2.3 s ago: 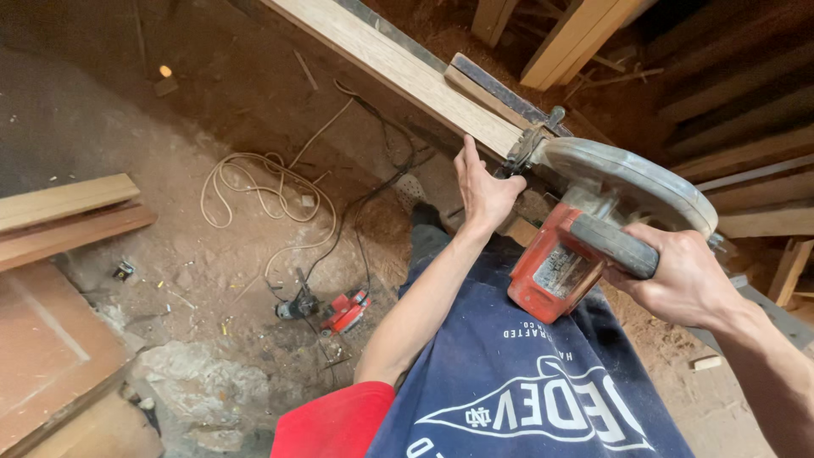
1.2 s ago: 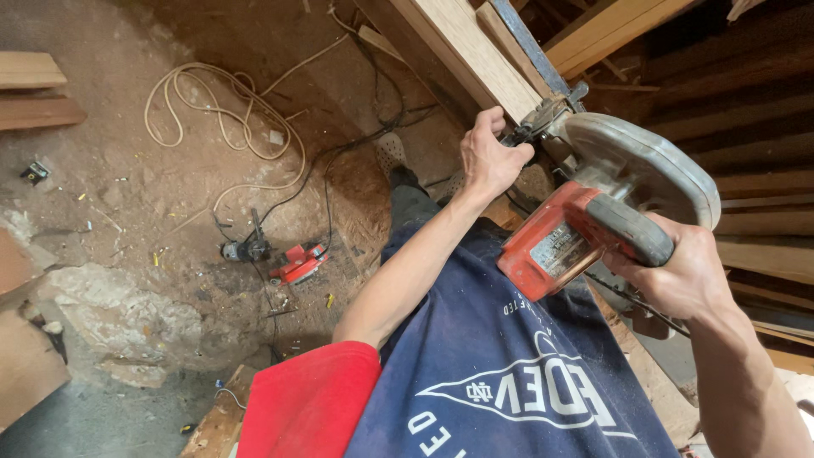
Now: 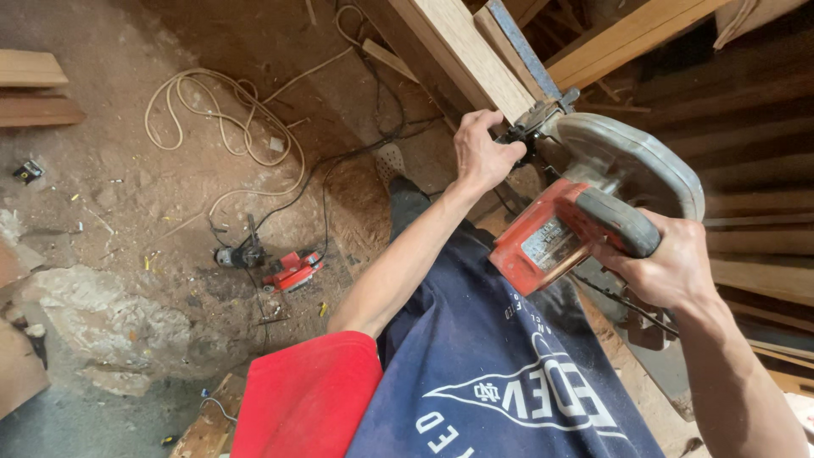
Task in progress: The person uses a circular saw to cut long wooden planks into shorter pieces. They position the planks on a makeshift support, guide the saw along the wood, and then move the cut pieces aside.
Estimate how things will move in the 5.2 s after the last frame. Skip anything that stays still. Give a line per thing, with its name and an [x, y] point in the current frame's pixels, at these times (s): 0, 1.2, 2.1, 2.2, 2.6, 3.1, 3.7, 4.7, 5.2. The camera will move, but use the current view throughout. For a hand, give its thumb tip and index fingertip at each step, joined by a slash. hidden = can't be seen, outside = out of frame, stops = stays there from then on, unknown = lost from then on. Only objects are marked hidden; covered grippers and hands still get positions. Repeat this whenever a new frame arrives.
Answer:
red and grey circular saw: [590, 181] [591, 191] [586, 254] [590, 251] [592, 247] [581, 243] [576, 244] [587, 232] [594, 231]
left hand: [516, 146]/[499, 117] [523, 155]/[492, 115] [532, 201]/[518, 191] [535, 199]/[517, 191] [539, 190]/[517, 188] [517, 175]/[506, 204] [503, 191]/[496, 193] [526, 196]/[508, 171] [535, 193]/[535, 179]
right hand: [596, 250]/[607, 230] [598, 260]/[601, 228] [578, 328]/[591, 265] [581, 322]/[599, 265] [575, 313]/[594, 263] [581, 316]/[592, 257] [584, 315]/[590, 257] [580, 315]/[582, 252] [579, 303]/[592, 255]

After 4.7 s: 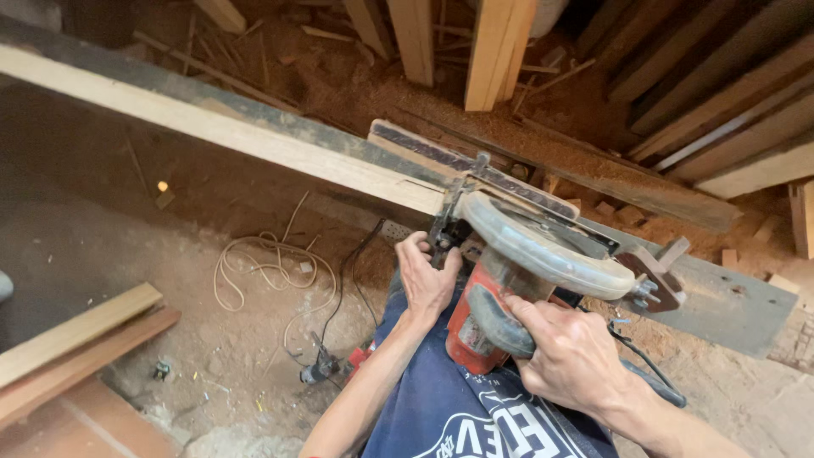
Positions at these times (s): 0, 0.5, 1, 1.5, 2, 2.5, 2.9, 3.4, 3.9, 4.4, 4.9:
red and grey circular saw: [516, 261] [517, 260] [512, 256] [506, 250] [506, 239] [504, 232] [502, 221] [506, 214] [502, 217] [502, 223] [510, 233]
left hand: [451, 251]/[426, 236] [457, 244]/[450, 232] [442, 229]/[463, 252] [450, 234]/[442, 255] [451, 224]/[389, 204] [444, 217]/[392, 193] [443, 209]/[404, 185] [451, 203]/[423, 187] [448, 205]/[407, 183] [442, 208]/[399, 187] [444, 216]/[411, 196]
right hand: [538, 355]/[507, 293] [531, 343]/[512, 296] [534, 341]/[513, 289] [527, 334]/[501, 278] [524, 308]/[525, 282] [518, 295]/[527, 277] [523, 287]/[528, 267] [527, 286]/[534, 264] [524, 287]/[531, 264] [519, 285]/[532, 272] [526, 294]/[523, 273]

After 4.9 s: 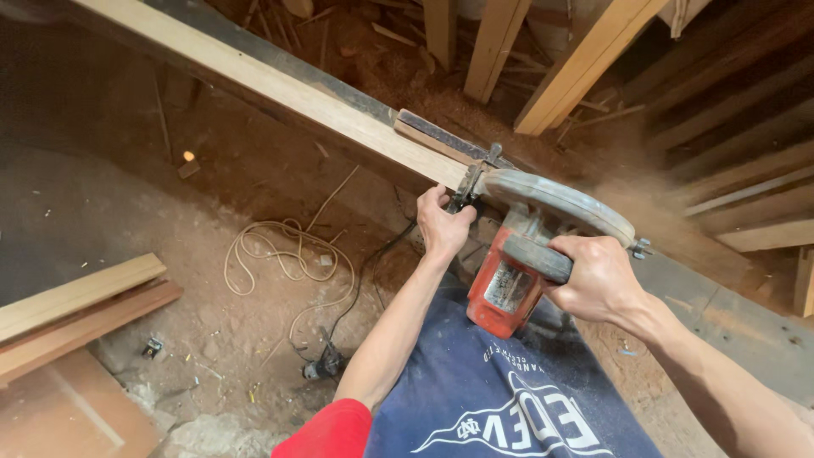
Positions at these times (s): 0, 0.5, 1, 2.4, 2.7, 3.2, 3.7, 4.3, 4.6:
red and grey circular saw: [533, 228] [531, 223] [535, 223] [535, 216] [540, 221] [537, 226] [539, 226] [517, 224] [509, 223]
left hand: [469, 209]/[440, 186] [470, 208]/[430, 178] [470, 207]/[444, 189] [470, 203]/[426, 172] [471, 206]/[435, 180] [469, 206]/[433, 175] [464, 205]/[432, 179] [445, 206]/[402, 174] [441, 207]/[414, 178]
right hand: [545, 278]/[544, 259] [548, 278]/[544, 255] [549, 277]/[549, 258] [550, 270]/[554, 252] [560, 277]/[560, 253] [555, 279]/[554, 251] [557, 279]/[556, 259] [560, 279]/[552, 257] [557, 282]/[549, 256]

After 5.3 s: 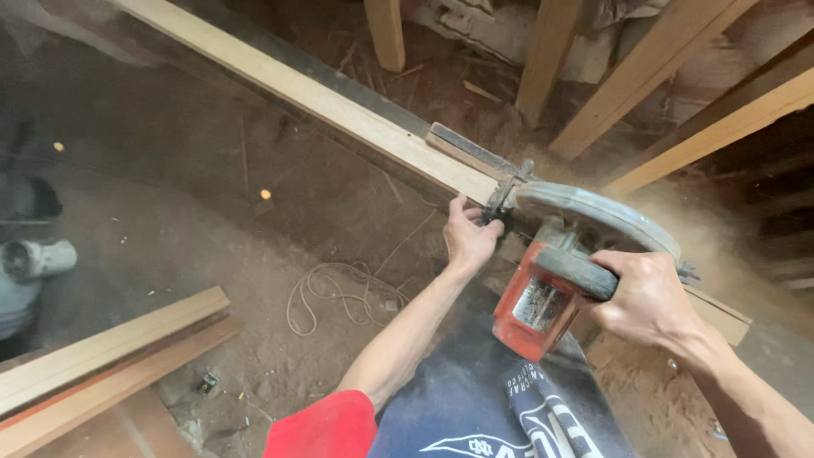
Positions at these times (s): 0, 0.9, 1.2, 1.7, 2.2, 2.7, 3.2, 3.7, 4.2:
red and grey circular saw: [565, 242] [565, 239] [565, 235] [568, 244] [572, 247] [567, 246] [568, 241] [557, 248] [538, 253]
left hand: [498, 227]/[462, 197] [500, 221]/[453, 189] [499, 219]/[468, 193] [500, 224]/[454, 187] [499, 222]/[469, 196] [499, 223]/[459, 189] [500, 218]/[471, 194] [487, 221]/[459, 189] [472, 227]/[456, 200]
right hand: [578, 300]/[580, 272] [579, 295]/[586, 268] [586, 297]/[589, 273] [589, 301]/[590, 278] [592, 304]/[591, 284] [584, 304]/[591, 277] [581, 304]/[589, 282] [582, 301]/[568, 267] [567, 306]/[561, 282]

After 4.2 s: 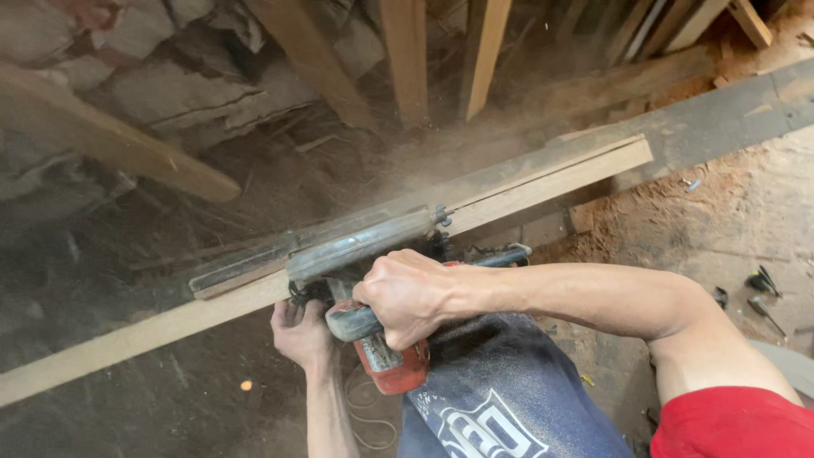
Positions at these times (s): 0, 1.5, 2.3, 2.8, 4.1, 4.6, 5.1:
red and grey circular saw: [366, 280] [359, 262] [367, 262] [370, 260] [385, 256] [400, 266] [399, 261]
left hand: [317, 300]/[288, 291] [327, 276]/[289, 277] [335, 272]/[279, 285] [331, 275]/[275, 286] [344, 278]/[339, 272] [351, 286]/[352, 284] [348, 282]/[349, 281]
right hand: [397, 326]/[380, 309] [388, 311]/[385, 286] [398, 309]/[404, 288] [407, 297]/[399, 273] [420, 288]/[419, 265] [443, 298]/[423, 278] [439, 303]/[423, 281]

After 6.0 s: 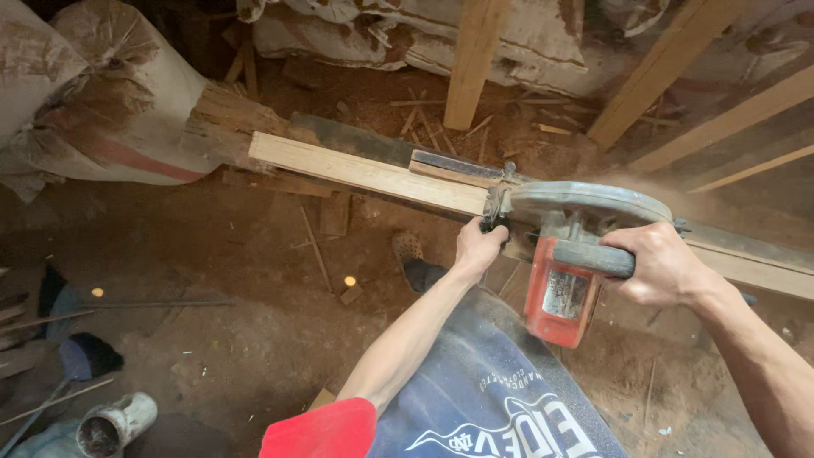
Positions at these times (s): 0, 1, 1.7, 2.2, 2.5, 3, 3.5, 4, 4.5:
red and grey circular saw: [575, 230] [572, 224] [571, 224] [566, 220] [568, 217] [570, 217] [566, 215] [560, 212] [556, 211]
left hand: [503, 230]/[498, 225] [500, 224]/[494, 222] [501, 225]/[496, 222] [498, 221]/[491, 217] [501, 221]/[485, 214] [501, 220]/[476, 208] [500, 217]/[454, 198] [495, 215]/[454, 202] [496, 216]/[460, 200]
right hand: [612, 280]/[600, 254] [602, 269]/[599, 251] [604, 269]/[598, 252] [603, 262]/[596, 246] [603, 261]/[598, 245] [601, 260]/[602, 245] [597, 257]/[597, 244] [591, 260]/[590, 240] [589, 256]/[586, 237]

